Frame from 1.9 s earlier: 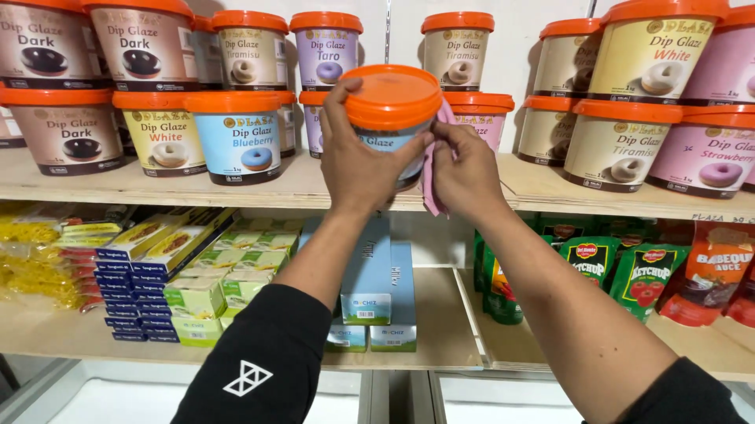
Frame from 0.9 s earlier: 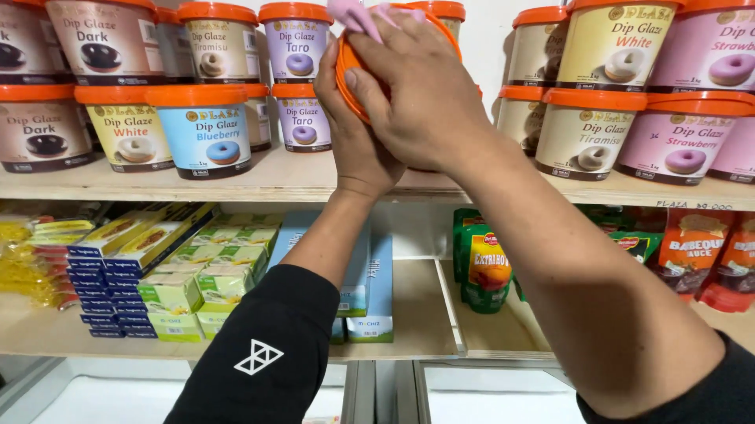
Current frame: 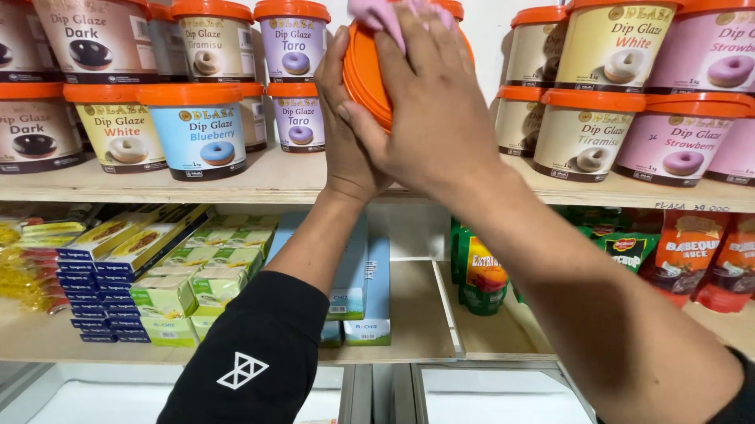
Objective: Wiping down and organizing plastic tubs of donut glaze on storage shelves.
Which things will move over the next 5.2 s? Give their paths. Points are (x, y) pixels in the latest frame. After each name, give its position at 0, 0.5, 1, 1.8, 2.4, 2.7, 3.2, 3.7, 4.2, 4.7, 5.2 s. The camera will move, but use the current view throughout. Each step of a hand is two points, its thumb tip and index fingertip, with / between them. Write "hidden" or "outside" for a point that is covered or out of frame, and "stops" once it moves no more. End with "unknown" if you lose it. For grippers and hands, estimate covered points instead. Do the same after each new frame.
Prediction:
blue blueberry glaze tub: (389, 85) (394, 61) (416, 57) (415, 33) (434, 0) outside outside outside outside (457, 19) (436, 27)
pink cleaning cloth: (383, 16) (486, 23) outside (512, 28) hidden hidden hidden hidden hidden (493, 72) hidden
left hand: (413, 100)/(339, 50) (419, 58)/(311, 7) (453, 44)/outside (472, 24)/outside (493, 13)/outside outside outside outside outside (485, 32)/outside (458, 45)/(430, 41)
right hand: (351, 101)/(381, 22) (404, 76)/(469, 7) (480, 7)/(459, 16) outside/(469, 5) outside outside/(419, 10) (458, 24)/(458, 5) outside/(476, 14) outside/(491, 27) (470, 72)/(493, 55) (456, 72)/(461, 67)

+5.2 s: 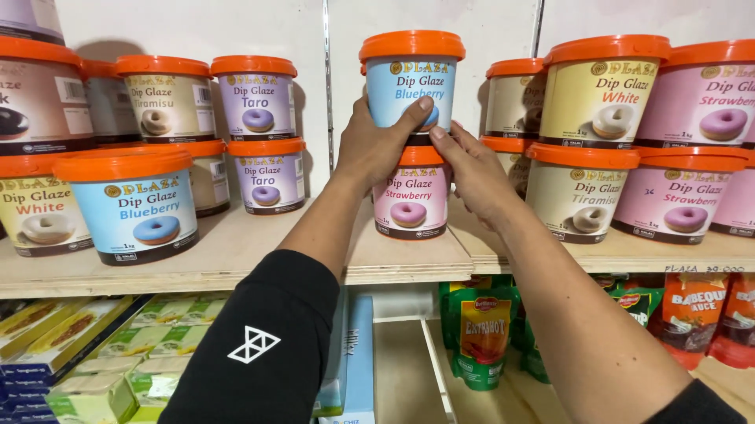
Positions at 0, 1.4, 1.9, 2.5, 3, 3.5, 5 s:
pink cleaning cloth: hidden (470, 157) (469, 161) (469, 168) (469, 169) (478, 145) (308, 219)
left hand: (435, 106)/(404, 99) (430, 125)/(400, 130) (429, 128)/(406, 132) (427, 126)/(414, 129) (427, 129)/(414, 129) (432, 123)/(414, 121) (298, 224)/(289, 225)
right hand: (435, 131)/(439, 124) (447, 173)/(465, 135) (444, 169)/(458, 135) (441, 170)/(454, 133) (442, 173)/(459, 136) (445, 179)/(486, 113) (314, 234)/(321, 233)

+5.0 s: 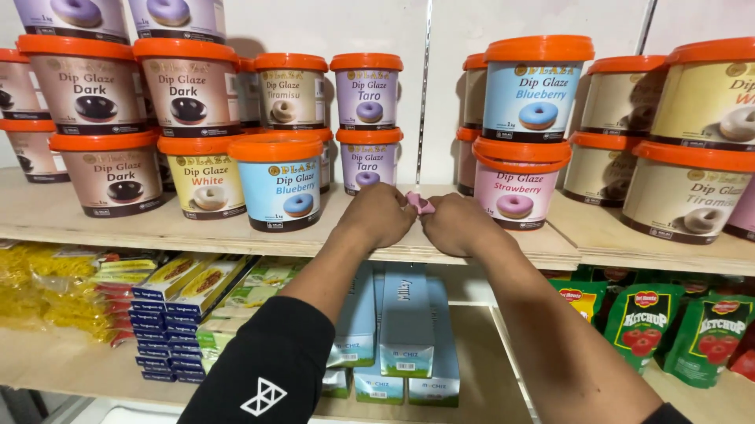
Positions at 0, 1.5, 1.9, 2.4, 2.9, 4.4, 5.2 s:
pink cleaning cloth: (419, 204) (423, 202) (419, 198) (480, 143) (426, 82) (407, 172) (375, 148)
purple taro glaze tub: (366, 91) (372, 86) (395, 73) (417, 144) (409, 157) (421, 160) (437, 161)
left hand: (414, 208)/(400, 208) (401, 103)/(327, 66) (422, 98)/(353, 61) (428, 187)/(370, 128) (433, 202)/(379, 142) (440, 212)/(409, 150) (439, 215)/(404, 145)
right hand: (426, 218)/(426, 216) (432, 212)/(434, 201) (431, 207)/(429, 204) (475, 148)/(468, 139) (438, 100)/(447, 74) (406, 178)/(424, 163) (373, 153)/(382, 137)

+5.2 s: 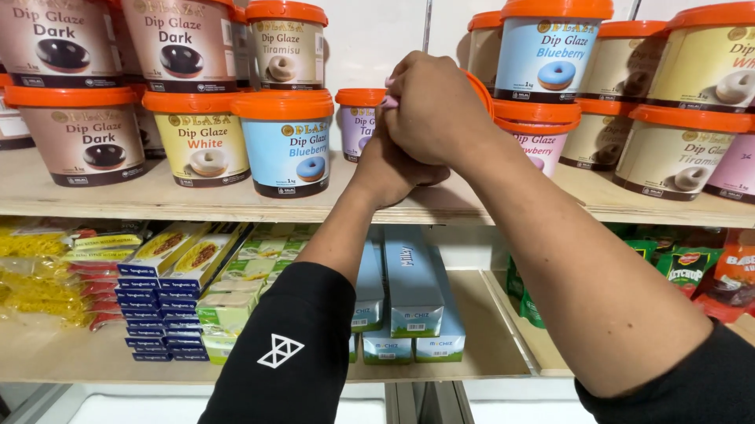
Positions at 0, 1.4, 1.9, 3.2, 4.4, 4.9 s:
pink cleaning cloth: (389, 102) hidden hidden (425, 195) hidden hidden
purple taro glaze tub: (442, 124) (417, 131) (434, 93) (410, 77) (443, 137) (441, 140)
purple taro glaze tub: (357, 124) (357, 124) (357, 124) (357, 124) hidden (391, 129)
left hand: (449, 178)/(412, 103) (441, 129)/(406, 112) (419, 92)/(442, 84) (461, 69)/(373, 57) (415, 94)/(386, 112) (385, 118)/(380, 102)
right hand: (389, 107)/(396, 90) (490, 56)/(446, 75) (512, 33)/(425, 73) (417, 153)/(414, 147) (420, 177)/(458, 150) (416, 172)/(456, 145)

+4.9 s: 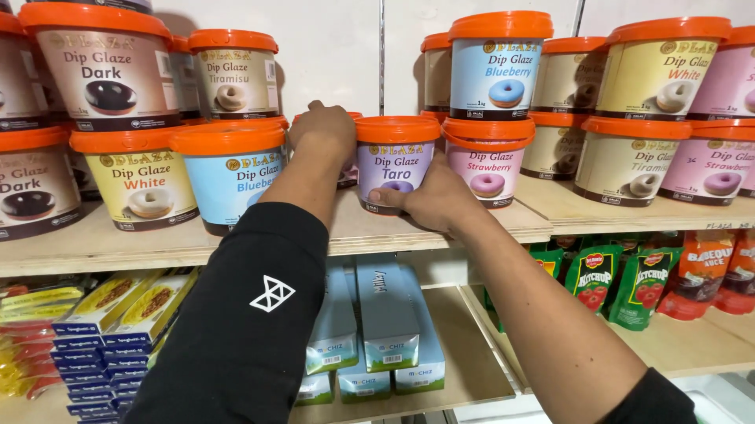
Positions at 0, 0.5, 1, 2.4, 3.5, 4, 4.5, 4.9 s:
pink cleaning cloth: hidden hidden hidden (314, 77) (340, 148) (358, 135) (391, 69) (384, 69)
purple taro glaze tub: (395, 164) (383, 156) (385, 157) (381, 148) (395, 143) hidden hidden hidden
purple taro glaze tub: (348, 153) (332, 142) (336, 113) (313, 47) (346, 139) (368, 174) (369, 163) (368, 136)
left hand: (340, 144)/(334, 128) (319, 122)/(307, 105) (332, 104)/(312, 89) (330, 37)/(284, 3) (355, 124)/(322, 97) (357, 87)/(325, 89) (402, 163)/(308, 98) (404, 182)/(329, 103)
right hand: (372, 200)/(412, 166) (364, 197)/(406, 162) (368, 194)/(423, 164) (335, 196)/(359, 158) (392, 199)/(378, 188) (386, 154)/(398, 160) (389, 86)/(390, 57) (349, 142)/(376, 78)

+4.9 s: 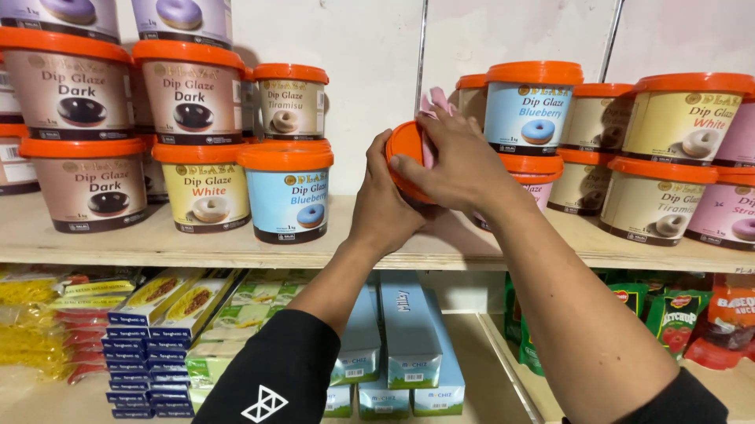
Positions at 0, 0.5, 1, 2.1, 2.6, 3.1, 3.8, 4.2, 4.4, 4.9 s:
pink cleaning cloth: (434, 108) (447, 112) (433, 97) hidden hidden hidden (421, 192) (419, 231) (392, 235) (403, 254)
purple taro glaze tub: (415, 165) (418, 146) (409, 128) (427, 168) (451, 152) (438, 150) (426, 91) (432, 101) (426, 79) (419, 99)
left hand: (443, 208)/(382, 134) (440, 189)/(374, 111) (439, 172)/(359, 97) (434, 163)/(398, 117) (436, 132)/(451, 124) (404, 102)/(410, 113) (391, 105)/(420, 109) (421, 163)/(376, 126) (409, 172)/(371, 115) (424, 211)/(410, 202)
right hand: (397, 168)/(425, 115) (435, 112)/(471, 69) (439, 126)/(429, 119) (515, 83)/(434, 101) (514, 110)/(442, 114) (444, 123)/(422, 139) (400, 72)/(487, 75) (398, 101)/(459, 80) (397, 92)/(422, 86) (398, 109)/(446, 83)

